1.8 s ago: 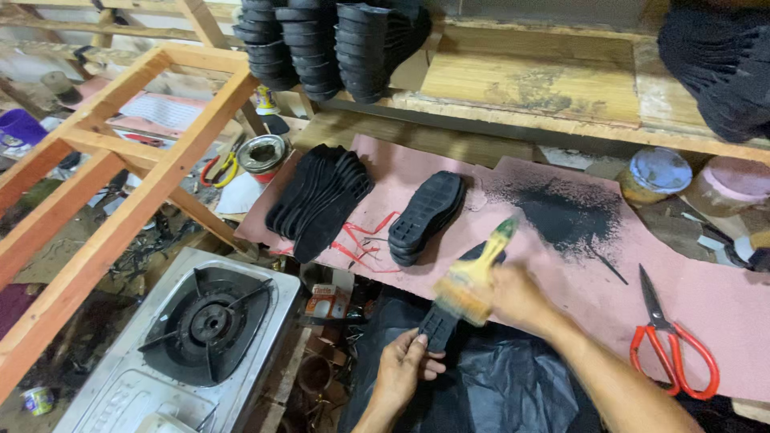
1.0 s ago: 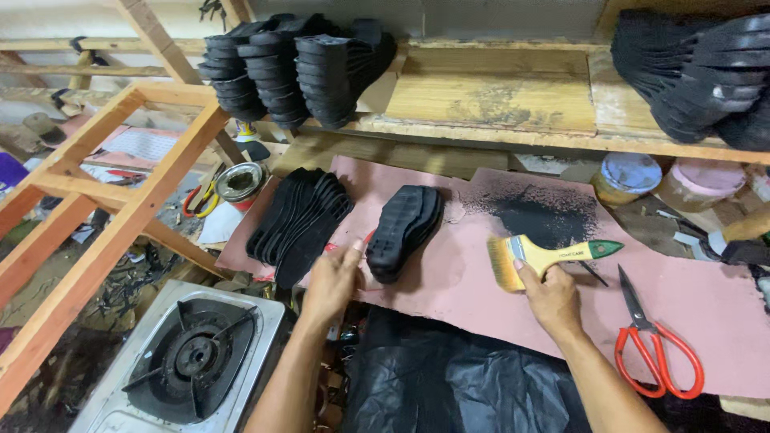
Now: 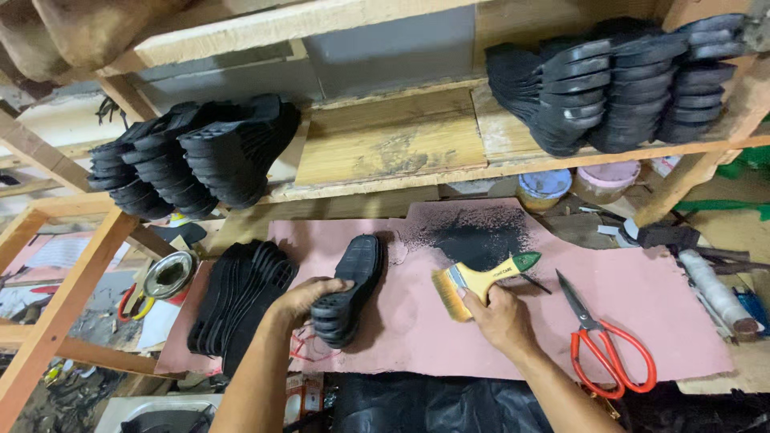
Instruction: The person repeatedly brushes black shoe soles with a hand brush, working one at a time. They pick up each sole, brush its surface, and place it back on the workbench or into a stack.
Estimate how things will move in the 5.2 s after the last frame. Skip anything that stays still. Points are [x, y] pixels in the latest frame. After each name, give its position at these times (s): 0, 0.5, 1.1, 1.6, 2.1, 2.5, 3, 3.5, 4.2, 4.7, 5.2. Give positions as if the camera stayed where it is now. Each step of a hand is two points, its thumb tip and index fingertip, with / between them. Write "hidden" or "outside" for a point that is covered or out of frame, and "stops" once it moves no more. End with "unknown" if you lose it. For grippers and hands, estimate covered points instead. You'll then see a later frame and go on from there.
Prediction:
yellow paintbrush with green tip: [479, 283] [480, 282] [480, 283] [476, 281] [474, 284] [468, 284] [467, 285] [470, 285] [495, 274] [490, 275] [481, 279]
stack of black shoe soles: [351, 290] [362, 297] [369, 313] [366, 314] [391, 185] [461, 118] [457, 118] [482, 111] [497, 107] stops
black shoe sole: [257, 315] [257, 315] [257, 315] [257, 315] [257, 315] [257, 315] [257, 315] [257, 315] [257, 315] [260, 311] [284, 278]
left hand: [350, 282]/[353, 291] [368, 309]/[329, 260] [382, 325]/[348, 281] [371, 318]/[343, 294] [370, 162]/[391, 175] [445, 79]/[461, 98] [420, 83]/[415, 108] [443, 85]/[449, 103] [283, 337]/[270, 317] [301, 277]/[300, 263] [253, 277]/[236, 255]
right hand: [463, 292]/[475, 295] [464, 293]/[477, 297] [464, 295]/[477, 298] [460, 294]/[472, 296] [457, 290]/[460, 283] [453, 293]/[467, 300] [451, 294]/[466, 301] [455, 294]/[469, 302] [474, 286]/[489, 288] [473, 286]/[485, 284] [465, 290]/[477, 291]

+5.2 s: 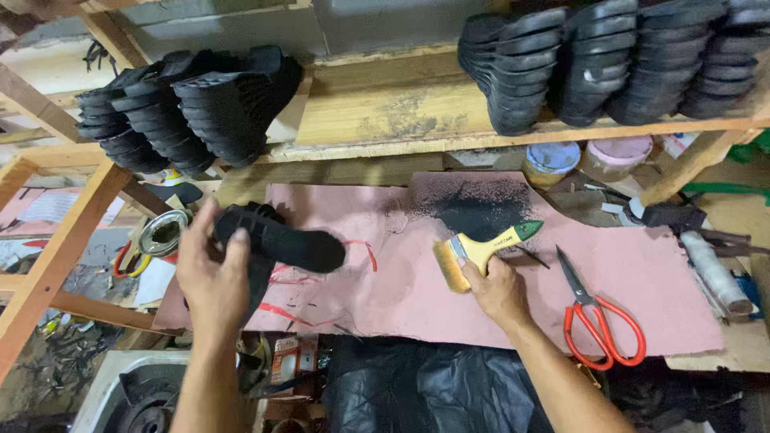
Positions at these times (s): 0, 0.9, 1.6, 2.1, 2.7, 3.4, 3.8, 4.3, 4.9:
yellow paintbrush with green tip: [479, 253] [450, 217] [446, 355] [429, 375] [410, 305] [429, 361] [457, 218] [518, 226] [471, 223]
black shoe sole: [283, 241] [407, 307] [421, 304] [420, 308] [420, 306] [418, 308] [413, 315] [418, 295] [430, 302]
left hand: [251, 239]/[233, 216] [376, 361]/[376, 343] [398, 371]/[395, 347] [394, 379]/[395, 347] [399, 365]/[395, 344] [399, 376]/[398, 348] [406, 369]/[389, 340] [390, 332]/[390, 323] [402, 351]/[398, 341]
right hand: [462, 262]/[474, 264] [438, 230]/[451, 236] [431, 378]/[442, 371] [423, 395]/[427, 377] [423, 317]/[428, 307] [420, 390]/[414, 368] [449, 233]/[467, 233] [492, 239]/[505, 247] [469, 233]/[472, 236]

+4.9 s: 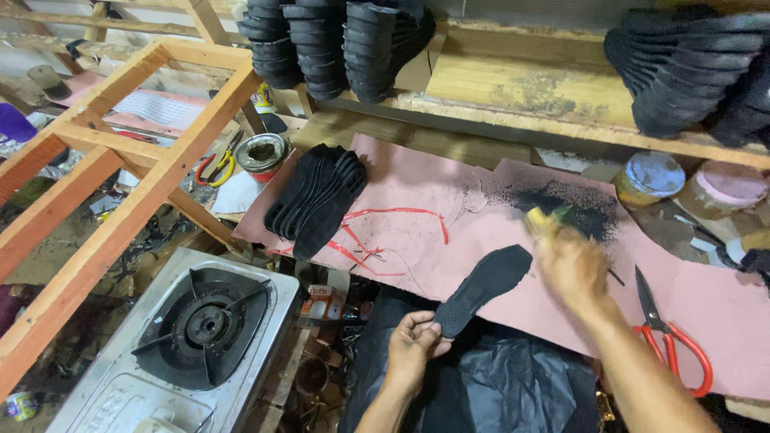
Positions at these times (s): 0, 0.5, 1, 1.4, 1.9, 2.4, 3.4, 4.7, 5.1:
yellow paintbrush with green tip: [544, 223] [496, 273] [567, 247] [510, 247] [564, 249] [561, 255] [553, 258] [478, 333] [494, 334]
black shoe sole: [480, 287] [474, 299] [477, 293] [465, 305] [443, 273] [424, 231] stops
black shoe sole: [328, 209] [328, 209] [328, 209] [328, 209] [328, 209] [328, 209] [393, 203] [476, 286] [478, 288]
left hand: [435, 326]/[433, 316] [440, 326]/[438, 312] [437, 328]/[442, 316] [424, 340]/[432, 327] [410, 296]/[419, 279] [379, 260]/[371, 249] [354, 219]/[352, 202] [433, 335]/[436, 316] [418, 326]/[442, 316]
right hand: [540, 232]/[540, 236] [490, 284]/[504, 291] [540, 259]/[549, 267] [493, 266]/[497, 256] [541, 249]/[544, 256] [538, 259]/[542, 261] [530, 262]/[536, 267] [471, 336]/[483, 338] [476, 351]/[484, 350]

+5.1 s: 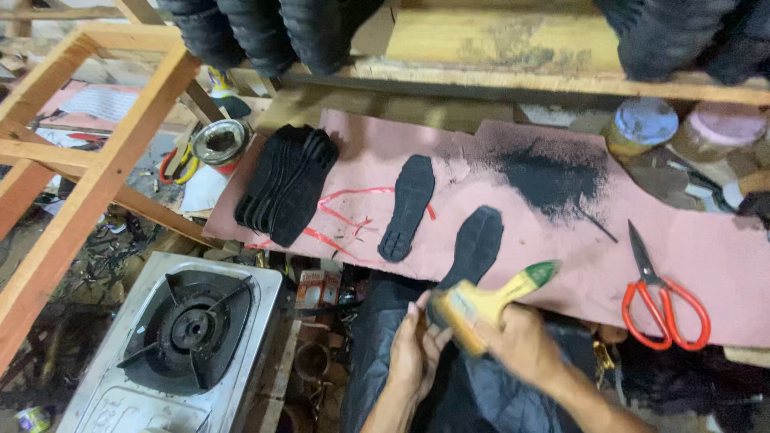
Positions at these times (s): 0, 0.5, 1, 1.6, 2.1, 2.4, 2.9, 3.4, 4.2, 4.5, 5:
yellow paintbrush with green tip: [488, 304] [474, 340] [471, 292] [469, 316] [505, 213] [550, 196] [569, 222] [543, 176] [555, 177] [559, 199] [505, 197]
black shoe sole: [470, 259] [470, 264] [471, 259] [472, 266] [465, 276] [469, 261] [472, 263] [475, 260] [473, 260] [472, 265] [457, 268]
left hand: [412, 305]/[435, 291] [402, 301]/[435, 287] [424, 308]/[437, 291] [420, 312]/[435, 294] [432, 314]/[433, 294] [448, 321]/[444, 295] [441, 306]/[438, 301] [440, 306]/[436, 297] [447, 312]/[435, 288] [439, 308]/[434, 285] [421, 317]/[422, 297]
right hand: [472, 323]/[481, 321] [473, 343]/[480, 332] [475, 309]/[481, 303] [464, 336]/[475, 322] [502, 230]/[507, 232] [533, 210]/[546, 212] [548, 236]/[552, 231] [526, 188]/[543, 197] [535, 192]/[550, 200] [534, 216]/[543, 217] [492, 217]/[500, 223]

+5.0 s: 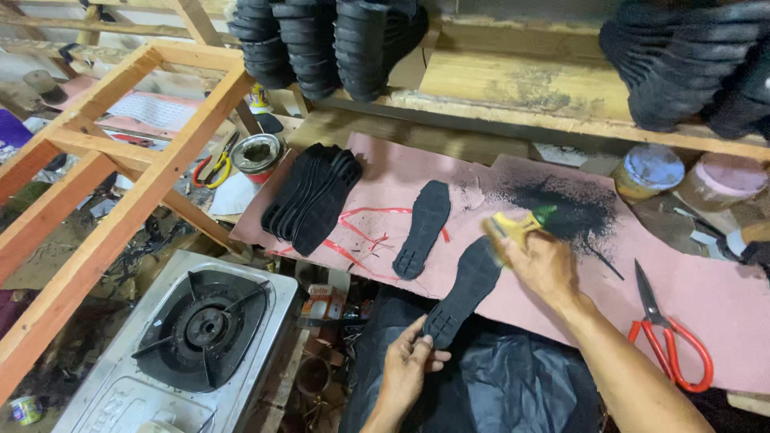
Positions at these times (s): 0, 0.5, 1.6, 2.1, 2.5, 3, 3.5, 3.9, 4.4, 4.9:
yellow paintbrush with green tip: [515, 229] [559, 235] [562, 246] [554, 246] [554, 246] [561, 247] [561, 243] [542, 259] [539, 233] [504, 300]
black shoe sole: [464, 292] [440, 269] [424, 224] stops
black shoe sole: [326, 204] [326, 204] [326, 204] [322, 203] [307, 180] [314, 296] [401, 269] [464, 319] [463, 287] [472, 281]
red plastic string: [367, 210] [367, 210] [367, 210] [367, 210] [348, 201] [321, 297] [364, 211] stops
left hand: [425, 339]/[427, 319] [411, 302]/[410, 278] [379, 234]/[368, 216] [343, 187]/[343, 184] [304, 176]/[265, 129] [277, 297]/[283, 251] [339, 275]/[308, 254] [416, 344]/[418, 329] [426, 333]/[427, 315] [434, 334]/[435, 317]
right hand: [502, 246]/[509, 254] [539, 237]/[546, 243] [539, 250]/[546, 255] [532, 250]/[540, 258] [532, 250]/[539, 257] [537, 250]/[545, 258] [537, 249]/[546, 256] [520, 273]/[521, 269] [525, 249]/[546, 262] [488, 324]/[499, 329]

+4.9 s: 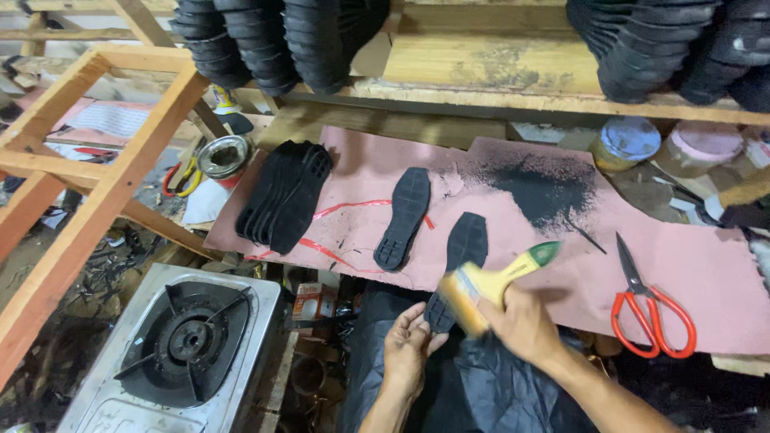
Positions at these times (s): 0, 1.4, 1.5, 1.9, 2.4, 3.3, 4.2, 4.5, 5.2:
yellow paintbrush with green tip: [492, 284] [465, 427] [484, 408] [500, 339] [497, 364] outside [455, 384] [470, 359] [502, 320]
left hand: [426, 324]/[426, 306] [350, 311]/[394, 280] [347, 308]/[392, 276] [365, 347]/[406, 304] [317, 349]/[385, 298] [428, 381]/[426, 318] [429, 405]/[454, 366] [424, 425]/[451, 389] [416, 419]/[444, 392]
right hand: [478, 309]/[490, 313] outside/[445, 413] [472, 417]/[468, 401] [468, 347]/[470, 335] [462, 373]/[465, 356] outside/[438, 427] [448, 403]/[443, 376] [458, 383]/[452, 364] [482, 339]/[490, 341]

